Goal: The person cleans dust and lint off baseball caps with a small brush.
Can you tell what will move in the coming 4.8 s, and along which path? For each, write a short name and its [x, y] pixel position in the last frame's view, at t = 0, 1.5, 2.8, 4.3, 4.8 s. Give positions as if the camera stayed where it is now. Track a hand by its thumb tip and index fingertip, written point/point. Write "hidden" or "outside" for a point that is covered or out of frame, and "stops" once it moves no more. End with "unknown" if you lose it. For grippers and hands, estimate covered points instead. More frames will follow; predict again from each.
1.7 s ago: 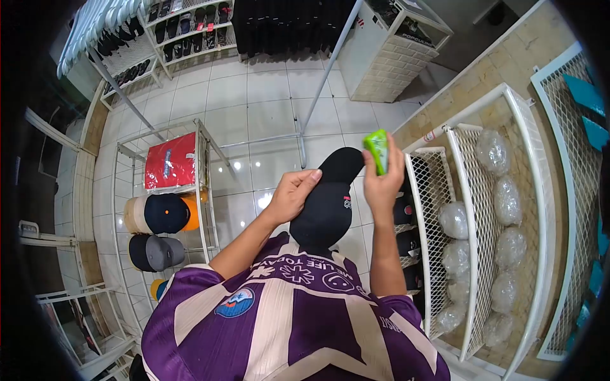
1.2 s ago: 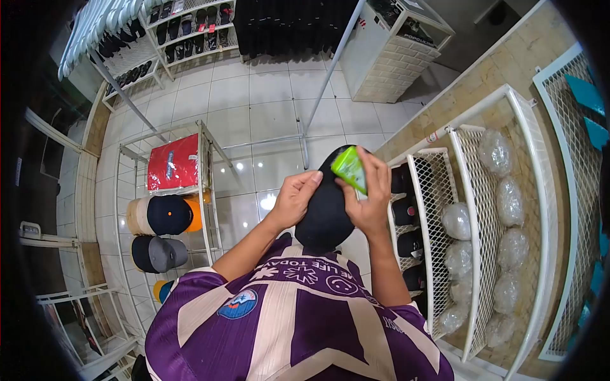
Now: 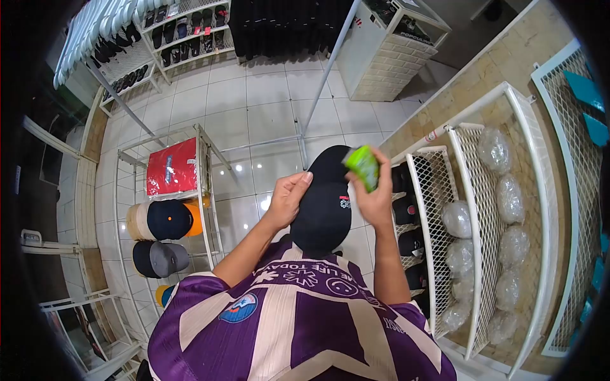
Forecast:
black baseball cap with white and red logo: [324, 201] [331, 207] [334, 211] [323, 195] [317, 196]
small green brush: [362, 168] [372, 163] [375, 162] [366, 167] [359, 174]
left hand: [308, 174]/[315, 191] [323, 191]/[330, 198] [320, 193]/[330, 198] [296, 170]/[318, 176] [297, 173]/[318, 178]

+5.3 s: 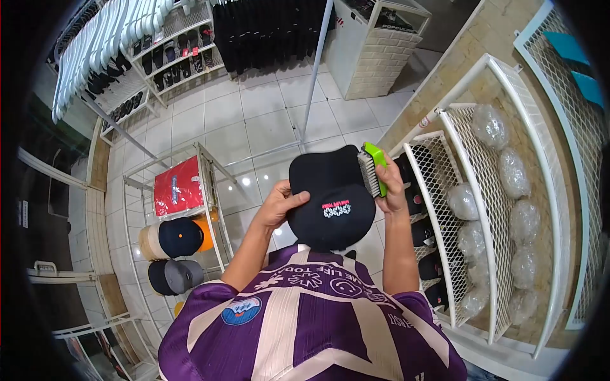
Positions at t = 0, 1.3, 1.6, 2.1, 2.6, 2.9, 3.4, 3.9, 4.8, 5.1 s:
black baseball cap with white and red logo: [331, 198] [333, 218] [331, 210] [334, 207] [339, 227] [336, 226] [331, 206] [327, 176] [315, 206] [309, 202]
small green brush: [373, 170] [317, 181] [329, 177] [348, 163] [324, 188] [321, 193] [343, 169] [390, 182] [351, 169] [339, 181]
left hand: [305, 191]/[314, 188] [321, 217]/[318, 210] [323, 219]/[322, 212] [322, 220]/[318, 216] [329, 214]/[321, 212] [327, 212]/[324, 208] [320, 214]/[314, 211] [311, 194]/[311, 193] [307, 181]/[322, 182] [304, 168]/[321, 174]
right hand: [376, 169]/[366, 146] [318, 198]/[311, 162] [327, 194]/[325, 158] [340, 177]/[344, 145] [321, 205]/[319, 168] [324, 201]/[322, 167] [340, 182]/[342, 150] [389, 186]/[388, 160] [343, 182]/[352, 148] [329, 189]/[342, 156]

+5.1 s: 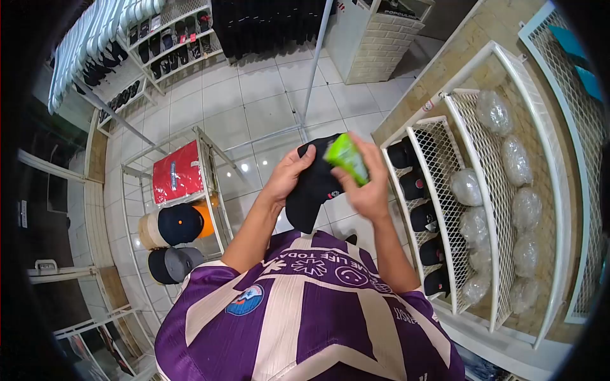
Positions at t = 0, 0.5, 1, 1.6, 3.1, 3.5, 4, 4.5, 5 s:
black baseball cap with white and red logo: [315, 181] [310, 182] [310, 170] [313, 167] [371, 261] [381, 279] [385, 291] [374, 305] [372, 300]
small green brush: [347, 158] [331, 170] [334, 171] [317, 194] [381, 293] [413, 294] [421, 286] [405, 290] [409, 291]
left hand: [311, 146]/[328, 153] [312, 140]/[325, 146] [301, 133]/[317, 142] [300, 138]/[314, 143] [355, 239]/[370, 232] [368, 282]/[373, 269] [383, 287]/[388, 272] [378, 305]/[382, 296] [371, 305]/[378, 289]
right hand: [336, 167]/[351, 133] [322, 181]/[340, 147] [324, 186]/[339, 149] [308, 205]/[318, 173] [396, 289]/[385, 274] [405, 294]/[415, 279] [411, 286]/[437, 272] [393, 293]/[421, 278] [402, 293]/[423, 276]

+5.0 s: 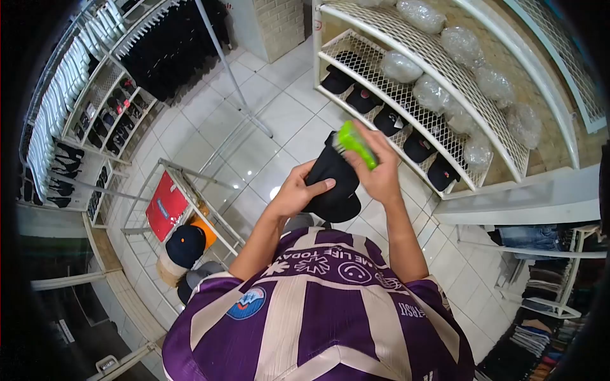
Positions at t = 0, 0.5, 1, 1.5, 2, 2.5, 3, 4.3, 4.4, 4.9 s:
black baseball cap with white and red logo: [334, 181] [334, 184] [332, 189] [329, 174] [332, 171] [309, 183] [231, 201] [209, 183] [202, 170] [208, 167]
small green brush: [355, 145] [364, 141] [349, 148] [373, 151] [376, 166] [321, 160] [224, 161] [218, 144] [236, 136] [218, 149]
left hand: [333, 184]/[335, 168] [330, 188]/[334, 173] [329, 191]/[333, 176] [319, 189]/[323, 173] [324, 180]/[324, 163] [316, 187]/[316, 174] [236, 205]/[235, 193] [205, 190]/[211, 177] [195, 184]/[200, 172] [198, 174]/[204, 166]
right hand: [349, 151]/[356, 122] [354, 146]/[361, 121] [340, 155]/[348, 130] [368, 150]/[372, 133] [369, 171]/[372, 151] [314, 173]/[317, 139] [223, 170]/[216, 148] [215, 154]/[215, 131] [232, 146]/[232, 122] [216, 165]/[207, 137]

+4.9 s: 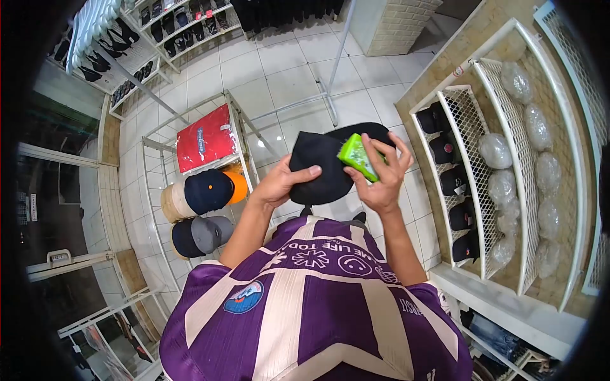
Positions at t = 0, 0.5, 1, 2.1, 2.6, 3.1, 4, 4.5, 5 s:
black baseball cap with white and red logo: [330, 163] [319, 163] [307, 145] [319, 189] [320, 191] [321, 187] [334, 145] [335, 168] [330, 177]
small green brush: [360, 157] [341, 152] [331, 182] [346, 135] [334, 159] [368, 134] [384, 140] [388, 138] [348, 134]
left hand: [318, 165]/[322, 156] [311, 162]/[315, 151] [294, 149]/[300, 139] [319, 183]/[327, 177] [314, 174]/[323, 178] [300, 166]/[314, 163] [332, 172]/[343, 151] [308, 154]/[299, 126] [320, 173]/[319, 163]
right hand: [344, 169]/[358, 138] [332, 162]/[347, 130] [323, 198]/[329, 161] [337, 145]/[350, 113] [330, 170]/[332, 142] [354, 146]/[370, 118] [358, 140]/[380, 126] [370, 149]/[374, 138] [339, 141]/[363, 113]

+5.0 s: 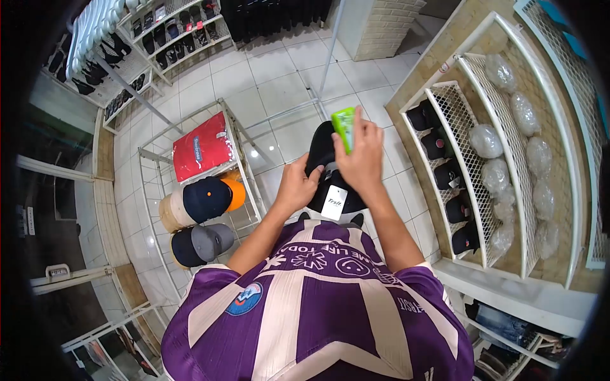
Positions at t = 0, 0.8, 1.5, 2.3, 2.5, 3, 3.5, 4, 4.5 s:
black baseball cap with white and red logo: [331, 171] [342, 156] [328, 166] [323, 171] [317, 174] [303, 133] [331, 136] [322, 171] [322, 180]
small green brush: [346, 128] [324, 140] [337, 140] [344, 125] [335, 139] [398, 144] [381, 130] [361, 129] [344, 136]
left hand: [320, 169]/[318, 160] [313, 168]/[313, 135] [317, 156]/[318, 146] [310, 158]/[305, 161] [312, 159]/[308, 158] [271, 137]/[274, 133] [299, 152]/[303, 146] [307, 151]/[288, 164] [310, 164]/[301, 167]
right hand: [338, 136]/[359, 107] [323, 138]/[332, 120] [332, 148]/[334, 125] [335, 141]/[341, 119] [330, 150]/[332, 128] [397, 141]/[407, 126] [358, 139]/[369, 123] [348, 137]/[361, 117] [334, 143]/[357, 123]

